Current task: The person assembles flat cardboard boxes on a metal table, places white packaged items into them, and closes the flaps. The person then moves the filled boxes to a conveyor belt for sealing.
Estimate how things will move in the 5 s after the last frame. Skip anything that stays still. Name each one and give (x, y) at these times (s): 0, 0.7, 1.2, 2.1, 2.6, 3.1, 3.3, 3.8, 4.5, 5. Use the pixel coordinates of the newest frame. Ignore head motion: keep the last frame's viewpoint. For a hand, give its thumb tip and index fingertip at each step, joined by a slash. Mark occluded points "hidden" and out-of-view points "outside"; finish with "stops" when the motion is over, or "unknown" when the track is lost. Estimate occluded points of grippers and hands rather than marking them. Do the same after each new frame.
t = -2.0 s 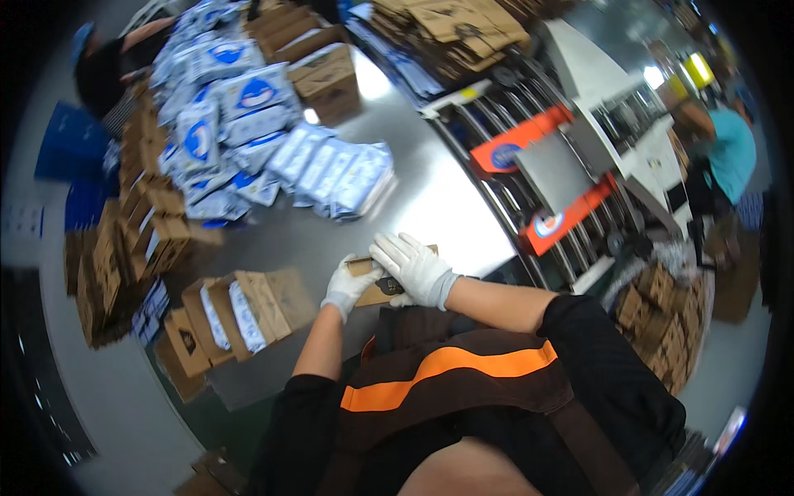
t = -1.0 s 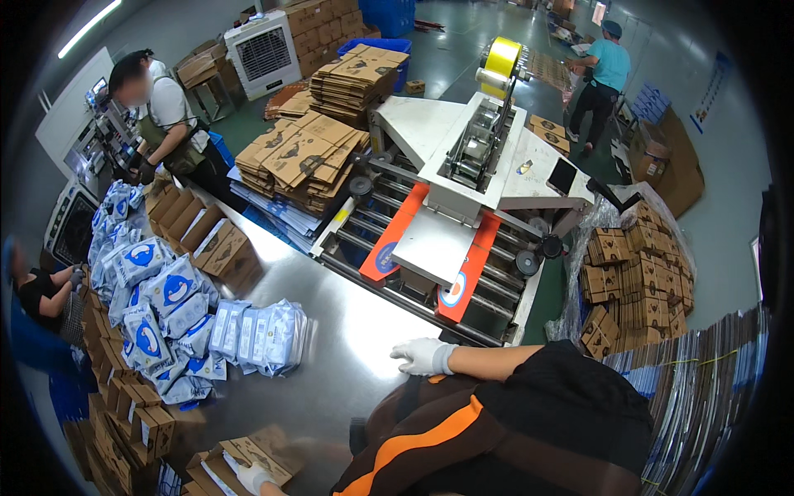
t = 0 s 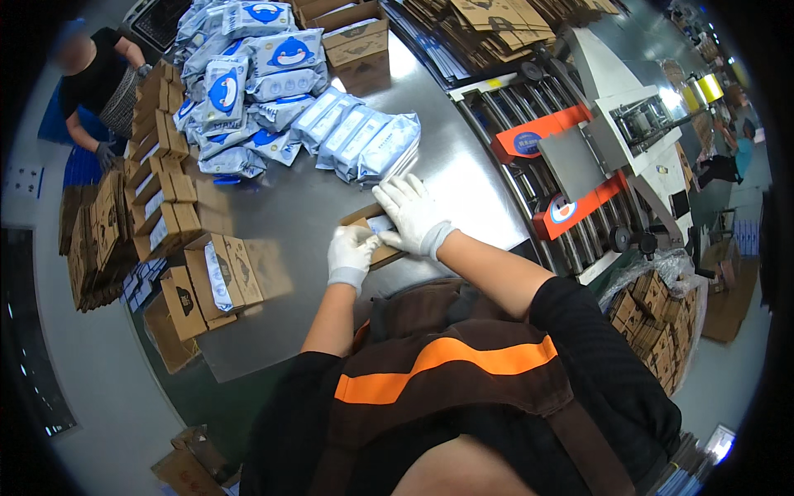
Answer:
small brown cardboard box: (380, 233) (539, 181) hidden hidden hidden hidden hidden hidden hidden hidden
small brown cardboard box: (222, 275) (222, 275) (228, 277) (358, 280) (519, 189) (539, 181) hidden hidden hidden hidden
small brown cardboard box: (182, 301) (182, 301) (182, 301) (182, 301) (182, 301) (194, 297) (199, 298) (327, 296) (456, 230) (527, 180)
left hand: (380, 243)/(361, 237) (486, 203)/(477, 197) (251, 285)/(246, 290) (366, 272)/(335, 270) (508, 195)/(487, 187) (203, 295)/(179, 293) (219, 294)/(212, 291) (340, 321)/(325, 300) (436, 243)/(409, 220) (416, 157)/(384, 126)
right hand: (381, 232)/(380, 190) (517, 203)/(516, 181) (433, 267)/(428, 252) (379, 281)/(353, 243) (534, 198)/(525, 175) (456, 269)/(452, 256) (407, 258)/(402, 240) (362, 316)/(355, 297) (471, 248)/(457, 224) (505, 150)/(500, 125)

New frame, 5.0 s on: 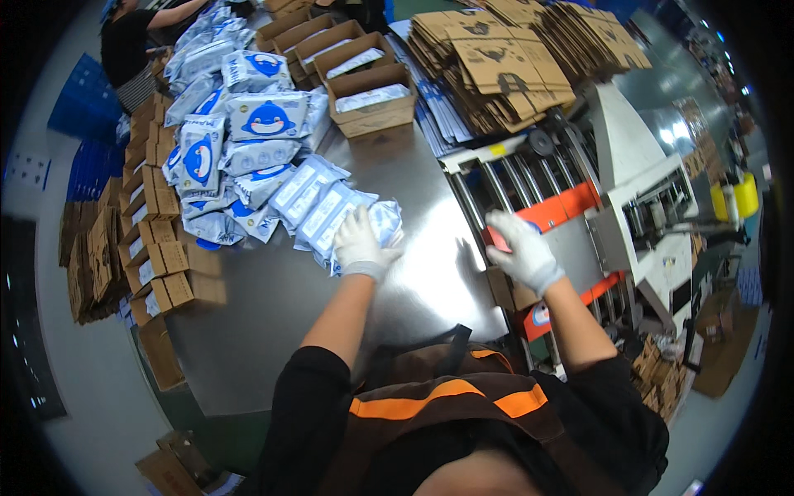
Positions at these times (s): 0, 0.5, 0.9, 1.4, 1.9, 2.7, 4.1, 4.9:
small brown cardboard box: (371, 102) (371, 102) (408, 171) (432, 333) (427, 328) hidden hidden hidden
small brown cardboard box: (355, 63) (343, 64) (397, 134) (406, 272) (404, 262) (419, 262) (521, 281) hidden
bunch of white and blue wipe packs: (335, 213) (313, 195) (295, 187) stops
left hand: (396, 244)/(364, 207) (317, 223)/(278, 184) (339, 233)/(310, 191) (372, 330)/(359, 316) (413, 314)/(393, 308) (403, 275)/(374, 251) (447, 289)/(451, 284) (156, 314)/(172, 316)
right hand: (491, 251)/(491, 219) (363, 88)/(347, 49) (397, 164)/(413, 158) (451, 288)/(460, 270) (437, 311)/(438, 294) (485, 257)/(491, 238) (456, 329)/(446, 309) (130, 243)/(125, 225)

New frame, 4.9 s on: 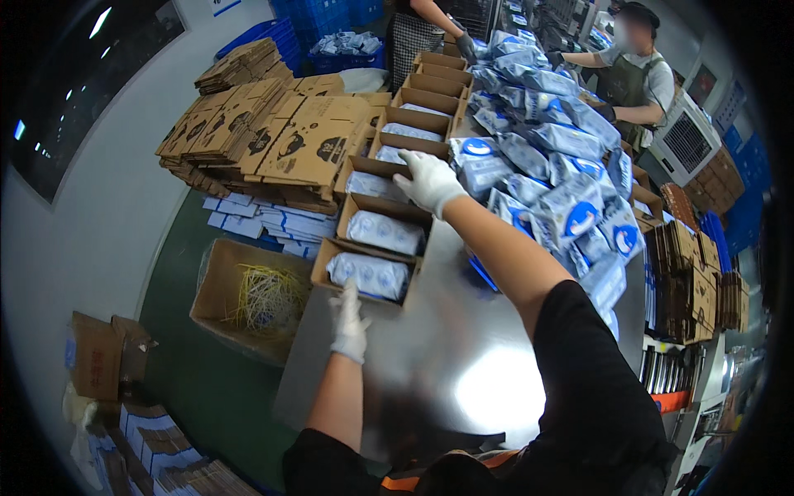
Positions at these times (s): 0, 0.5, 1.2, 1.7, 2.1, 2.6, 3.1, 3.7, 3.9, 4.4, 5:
small brown cardboard box: (366, 274) (357, 313) (492, 408) (613, 433) stops
small brown cardboard box: (385, 229) (382, 275) (523, 424) (622, 435) stops
small brown cardboard box: (376, 185) (375, 227) (563, 420) (636, 426) (636, 426) (636, 426) (636, 426) (636, 426) (636, 426) (636, 426) (645, 433)
small brown cardboard box: (404, 154) (421, 199) (574, 430) (600, 427) (619, 427) (617, 425) (610, 423) (613, 412) (616, 415) (633, 430) hidden
left hand: (348, 281)/(336, 287) (349, 327)/(355, 319) (477, 386)/(475, 371) (580, 481)/(572, 470) (613, 445)/(622, 419) (610, 445)/(605, 439) (603, 455)/(602, 446) (610, 416)/(601, 396) (607, 417)/(594, 402) (623, 420)/(633, 392) (613, 442)/(615, 430)
right hand: (397, 176)/(403, 151) (397, 222)/(402, 225) (562, 434)/(564, 432) (629, 407)/(632, 399) (638, 428)/(639, 423) (636, 423)/(634, 421) (631, 413)/(630, 410) (635, 412)/(631, 407) (616, 435)/(638, 410) (624, 454)/(632, 438) (632, 443)/(634, 429)

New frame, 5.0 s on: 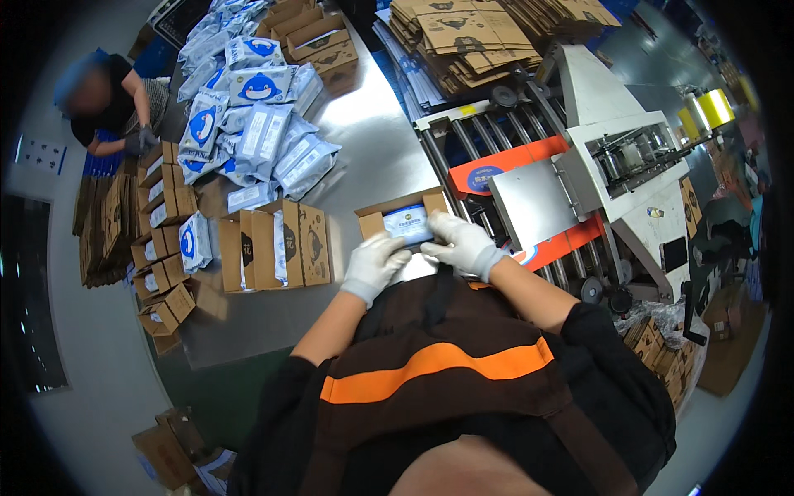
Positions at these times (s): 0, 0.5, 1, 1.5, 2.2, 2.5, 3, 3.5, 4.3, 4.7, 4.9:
small brown cardboard box: (237, 253) (237, 253) (237, 253) (237, 253) (237, 253) (237, 253) (339, 249) (373, 239) (368, 234) (452, 238) (464, 214)
small brown cardboard box: (288, 246) (288, 246) (284, 242) (375, 247) (427, 243) (470, 224) hidden hidden hidden hidden hidden
small brown cardboard box: (404, 223) (411, 230) (481, 221) hidden hidden hidden hidden hidden hidden hidden hidden
left hand: (402, 252)/(396, 237) (400, 238)/(367, 229) (346, 225)/(315, 199) (384, 272)/(357, 243) (414, 254)/(397, 243) (420, 238)/(404, 213) (339, 273)/(333, 266) (344, 260)/(337, 239) (376, 225)/(340, 211) (437, 244)/(422, 232) (465, 235)/(454, 230)
right hand: (429, 242)/(433, 222) (422, 256)/(413, 218) (459, 264)/(451, 247) (411, 267)/(410, 228) (423, 269)/(425, 229) (460, 249)/(462, 228) (407, 260)/(406, 225) (391, 259)/(393, 256) (383, 230)/(374, 197) (457, 267)/(457, 223) (465, 252)/(465, 219)

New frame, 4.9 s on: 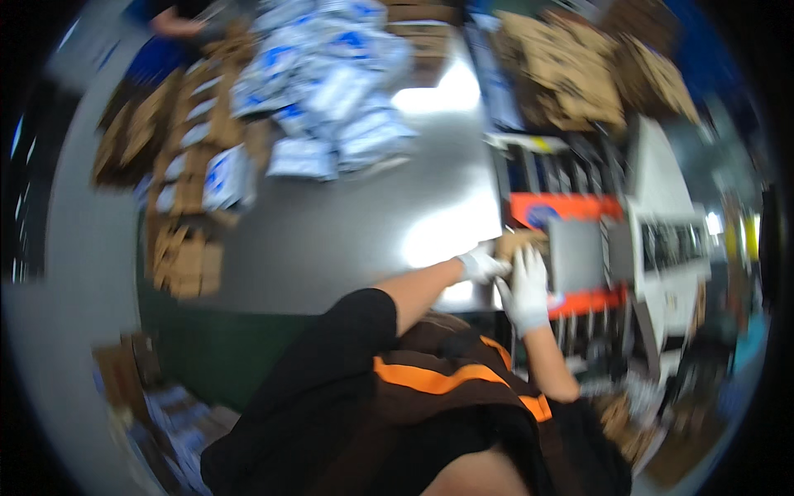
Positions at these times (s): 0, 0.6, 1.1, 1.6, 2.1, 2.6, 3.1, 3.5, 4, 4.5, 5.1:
small brown cardboard box: (180, 258) (164, 246) (180, 267) (289, 229) (277, 226) (305, 236) (514, 255) (522, 256) hidden hidden hidden
small brown cardboard box: (174, 197) (174, 197) (174, 197) (174, 197) (174, 197) (174, 197) (174, 197) (174, 197) (186, 197) (192, 196) (169, 263)
small brown cardboard box: (181, 166) (181, 166) (181, 166) (181, 166) (181, 166) (181, 166) (181, 166) (181, 166) (181, 166) (189, 162) (172, 226)
small brown cardboard box: (202, 133) (202, 133) (202, 133) (202, 133) (202, 133) (202, 133) (202, 133) (202, 133) (202, 133) (202, 133) (193, 210)
small brown cardboard box: (206, 108) (206, 108) (206, 108) (206, 108) (206, 108) (206, 108) (206, 108) (206, 108) (206, 108) (206, 108) (212, 176)
wipe pack with blue whale logo: (226, 177) (226, 177) (226, 177) (226, 177) (226, 177) (226, 177) (226, 177) (226, 177) (217, 175) (261, 131) (261, 131)
left hand: (506, 263)/(496, 254) (168, 255)/(160, 259) (194, 280)/(196, 279) (293, 189)/(312, 200) (269, 237)/(263, 219) (304, 235)/(298, 206) (484, 255)/(479, 244) (355, 249)/(361, 247) (165, 196)/(177, 203) (185, 194)/(194, 196) (167, 267)/(172, 257)
right hand: (503, 279)/(516, 249) (326, 263)/(323, 247) (205, 245)/(224, 242) (338, 219)/(347, 235) (297, 238)/(307, 230) (304, 259)/(304, 226) (508, 267)/(516, 243) (399, 283)/(403, 273) (209, 166)/(210, 157) (245, 152)/(254, 148) (194, 203)/(205, 202)

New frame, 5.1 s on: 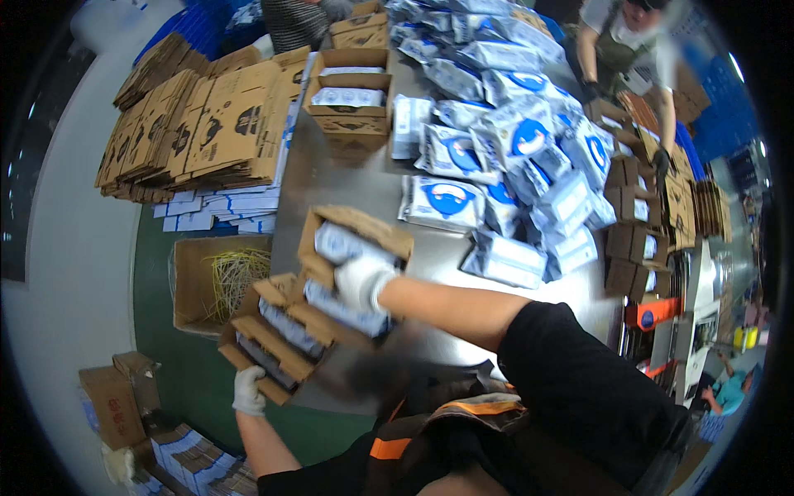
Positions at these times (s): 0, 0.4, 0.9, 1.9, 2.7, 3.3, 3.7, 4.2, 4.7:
small brown cardboard box: (264, 361) (360, 339) (501, 327) stops
small brown cardboard box: (292, 324) (424, 340) (532, 327) stops
small brown cardboard box: (346, 310) (471, 365) (542, 346) stops
small brown cardboard box: (355, 248) (523, 330) (578, 348) (618, 355) (620, 358) (640, 342) (636, 339) (626, 344) (645, 346)
left hand: (263, 370)/(263, 350) (355, 350)/(359, 323) (558, 386)/(543, 381) (603, 368)/(585, 366) (600, 372)/(605, 337) (605, 354)/(609, 323) (615, 353)/(629, 318) (609, 360)/(627, 331) (619, 347)/(630, 311)
right hand: (341, 296)/(353, 291) (484, 355)/(496, 339) (594, 314)/(593, 305) (618, 363)/(617, 360) (611, 363)/(612, 345) (622, 365)/(639, 341) (612, 378)/(613, 362) (593, 363)/(588, 361) (604, 387)/(599, 379)

